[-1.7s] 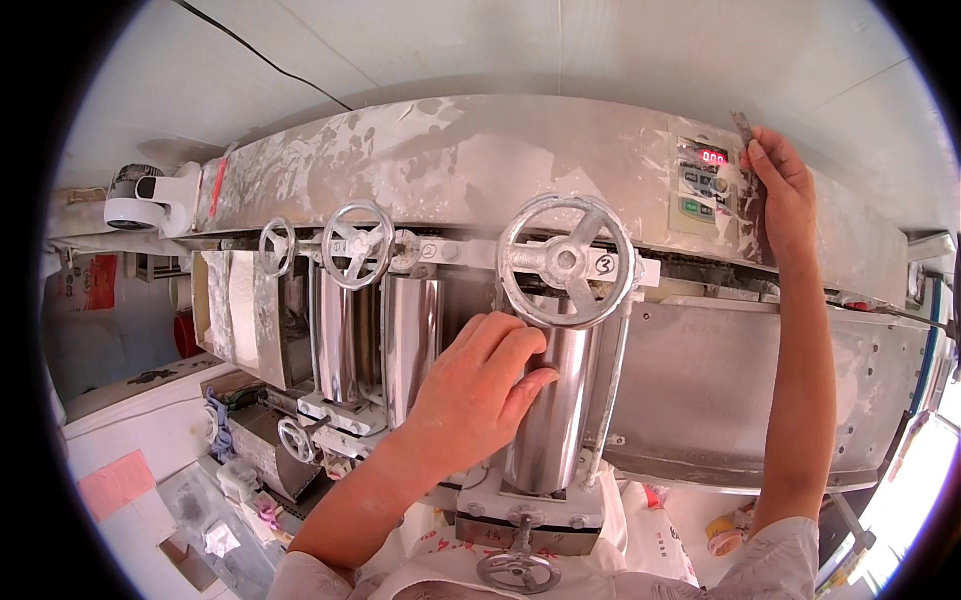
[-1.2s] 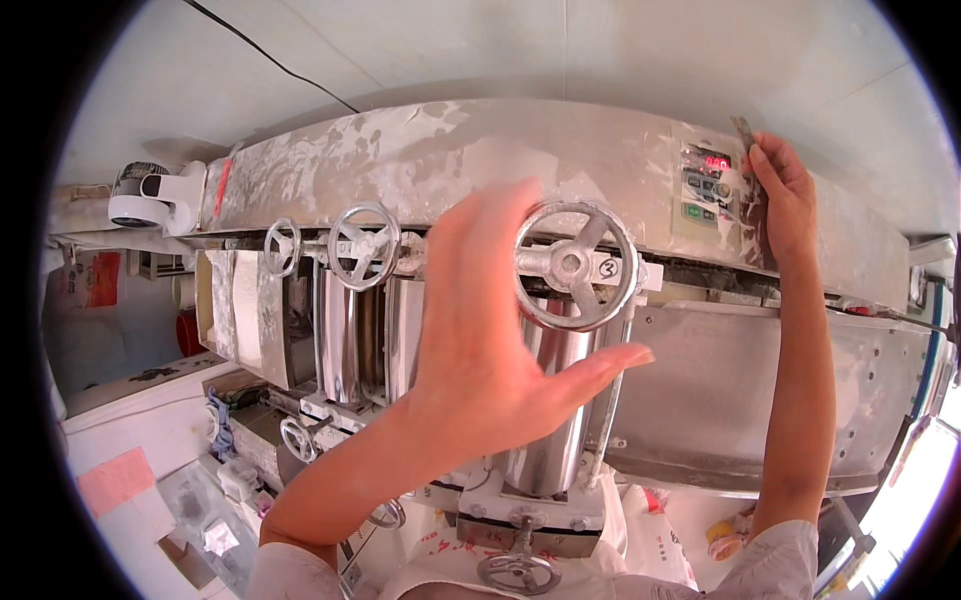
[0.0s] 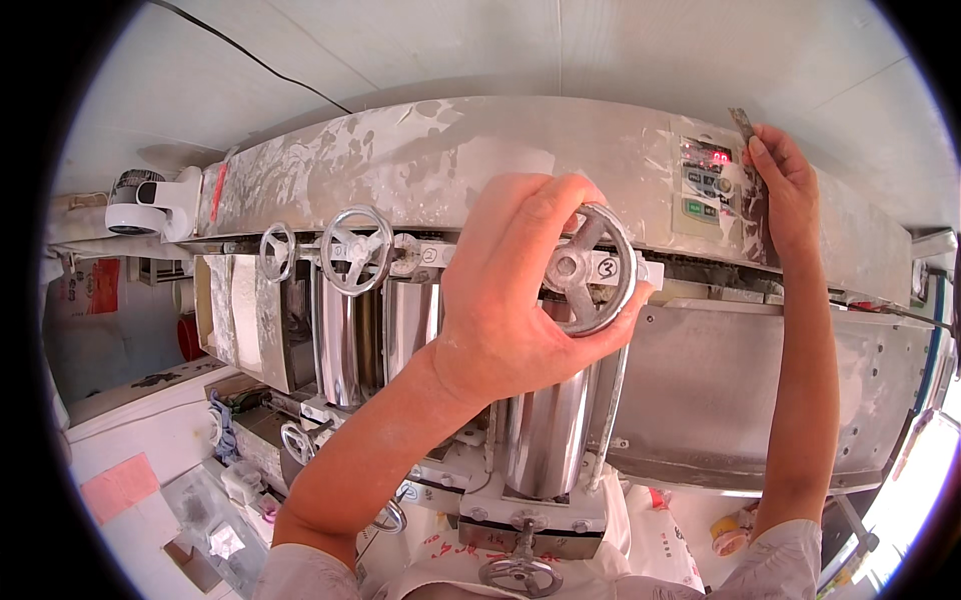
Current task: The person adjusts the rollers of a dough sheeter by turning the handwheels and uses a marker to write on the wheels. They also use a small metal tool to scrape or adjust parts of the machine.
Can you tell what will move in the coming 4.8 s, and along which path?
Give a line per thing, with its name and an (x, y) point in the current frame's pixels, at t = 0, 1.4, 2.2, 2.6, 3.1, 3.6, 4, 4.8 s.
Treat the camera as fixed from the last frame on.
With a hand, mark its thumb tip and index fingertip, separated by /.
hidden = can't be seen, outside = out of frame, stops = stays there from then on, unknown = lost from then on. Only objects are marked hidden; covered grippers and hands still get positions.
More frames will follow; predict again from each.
small metal ruler: (743, 126) (605, 349) (594, 322) (589, 287) (609, 280) stops
silver three-spoke handwheel: (568, 267) (572, 245) stops
left hand: (619, 284)/(605, 193) (561, 388)/(530, 313) (562, 395)/(538, 319) stops
right hand: (755, 142)/(745, 131) (597, 317)/(600, 310) (591, 302)/(593, 305) (602, 307)/(606, 303) (636, 293)/(614, 279) stops

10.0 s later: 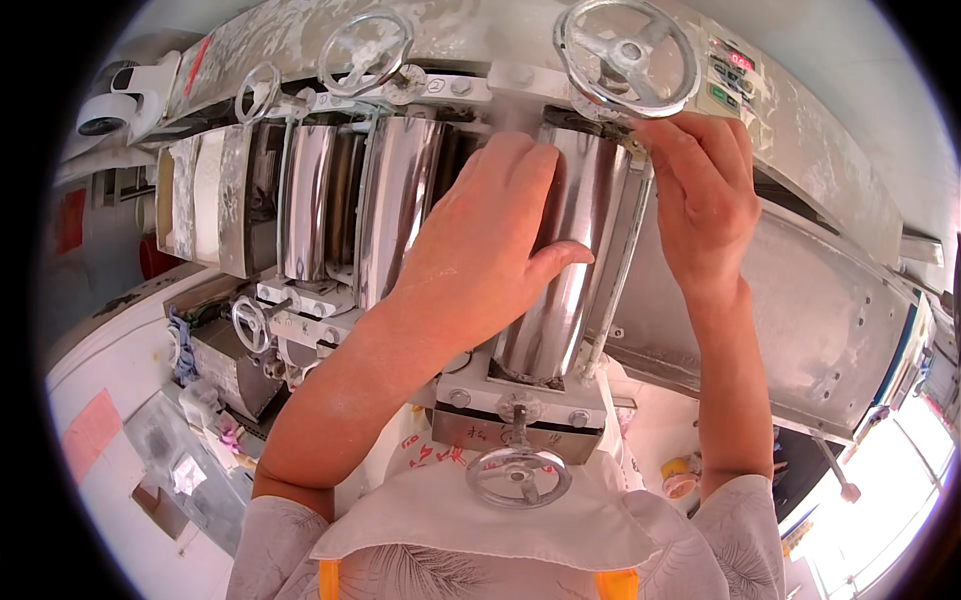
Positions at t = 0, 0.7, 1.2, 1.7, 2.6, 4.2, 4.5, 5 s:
small metal ruler: (631, 127) (634, 128) (632, 128) (632, 129) (630, 125) (629, 124) (630, 122) (766, 134)
right hand: (658, 146)/(648, 122) (656, 139)/(648, 115) (655, 139)/(647, 115) (656, 141)/(645, 118) (655, 139)/(646, 114) (656, 142)/(648, 118) (656, 136)/(646, 114) (771, 144)/(769, 123)

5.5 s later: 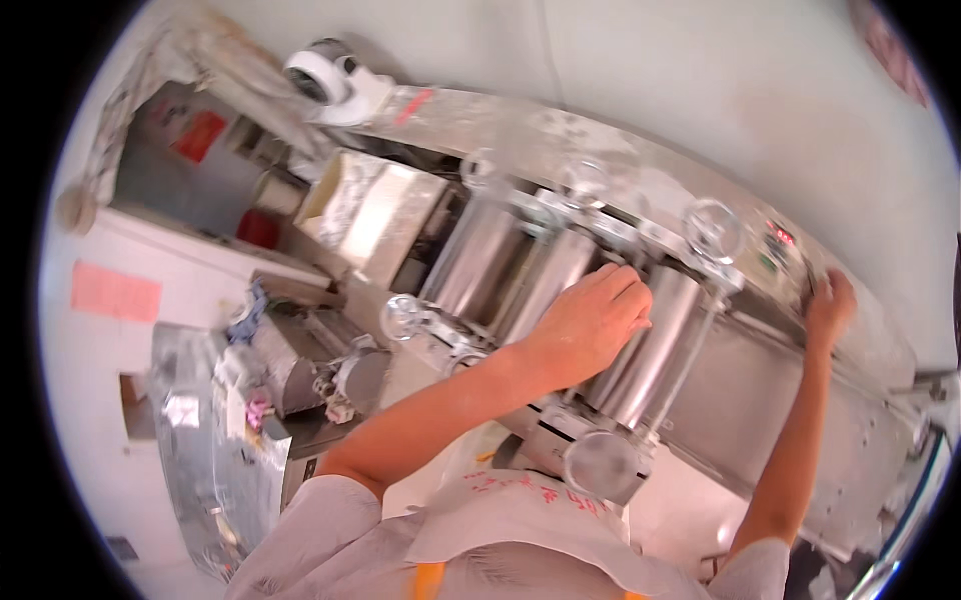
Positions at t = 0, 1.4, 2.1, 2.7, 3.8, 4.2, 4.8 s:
white marker with red end: hidden (399, 118) (710, 426) (792, 376) (741, 305) stops
marker cap: hidden (376, 138) (647, 431) (476, 222) (543, 133) (538, 133) hidden
left hand: (636, 323)/(630, 307) (366, 141)/(371, 137) (634, 459)/(650, 423) (507, 220)/(490, 238) (553, 131)/(539, 144) (552, 130)/(535, 142) (598, 134)/(606, 154)
right hand: (821, 276)/(825, 272) (714, 549)/(714, 537) (664, 427)/(668, 422) (793, 362)/(788, 359) (700, 291)/(712, 282) stops

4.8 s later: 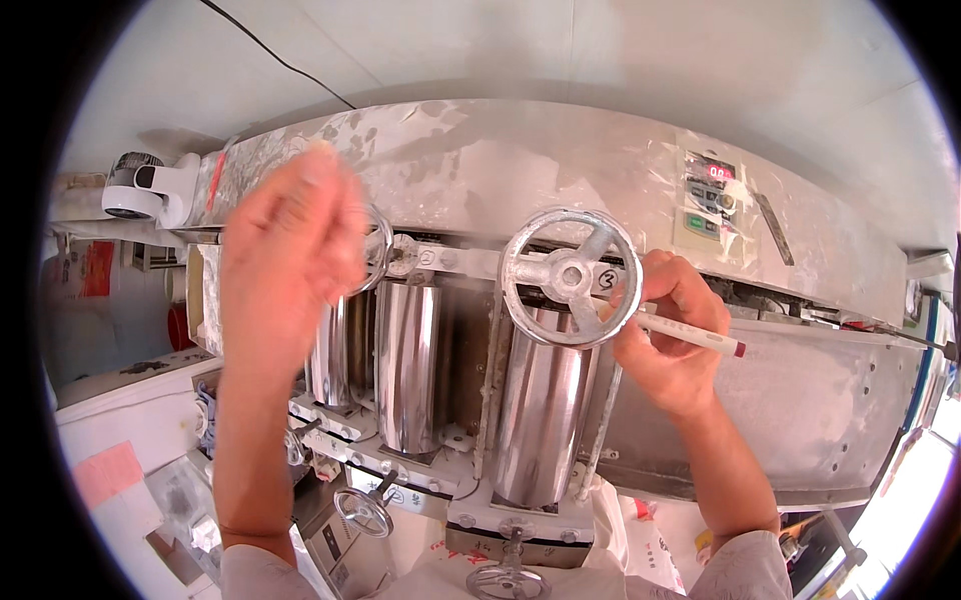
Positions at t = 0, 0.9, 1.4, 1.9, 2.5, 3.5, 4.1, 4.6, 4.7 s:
left hand: (326, 162)/(360, 181) (599, 379)/(584, 200) (606, 379)/(574, 203) (609, 376)/(572, 203) (605, 376)/(568, 204) (594, 389)/(556, 205) (602, 381)/(567, 196) stops

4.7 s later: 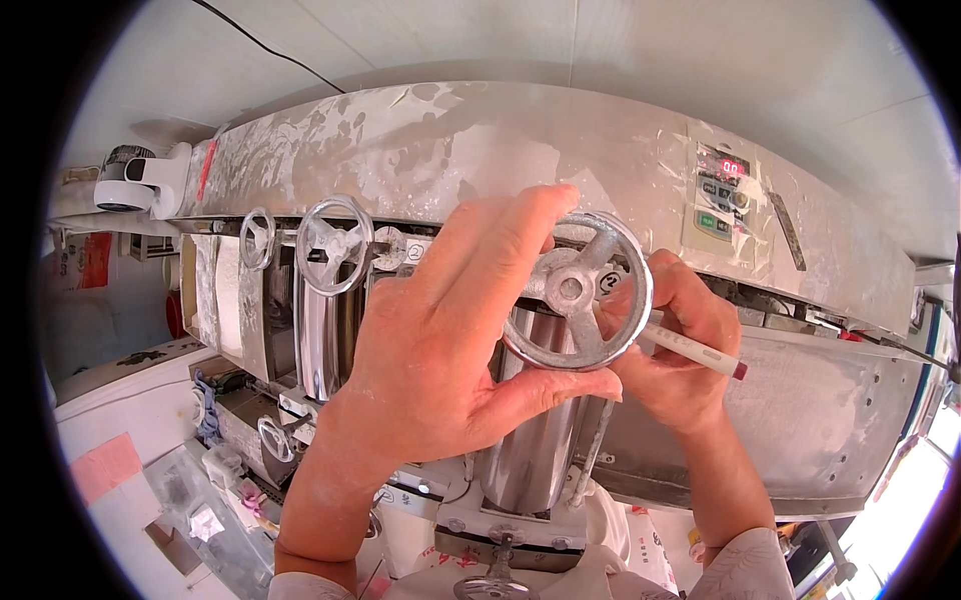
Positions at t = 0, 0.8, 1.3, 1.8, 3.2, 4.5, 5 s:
white marker with red end: (682, 345) (685, 348) (680, 340) (677, 339) (677, 342) (737, 441) (678, 522)
silver three-spoke handwheel: (572, 288) (571, 287) (572, 287) (570, 286) (571, 287) (574, 256) (574, 256)
left hand: (602, 394)/(567, 193) (598, 393)/(564, 192) (601, 393)/(564, 190) (598, 394)/(564, 192) (599, 392)/(567, 192) (394, 428)/(388, 397) (400, 547)/(400, 542)
right hand: (608, 325)/(622, 313) (618, 332)/(627, 319) (620, 328)/(636, 316) (617, 324)/(633, 315) (617, 325)/(634, 319) (726, 426)/(728, 410) (663, 517)/(666, 509)

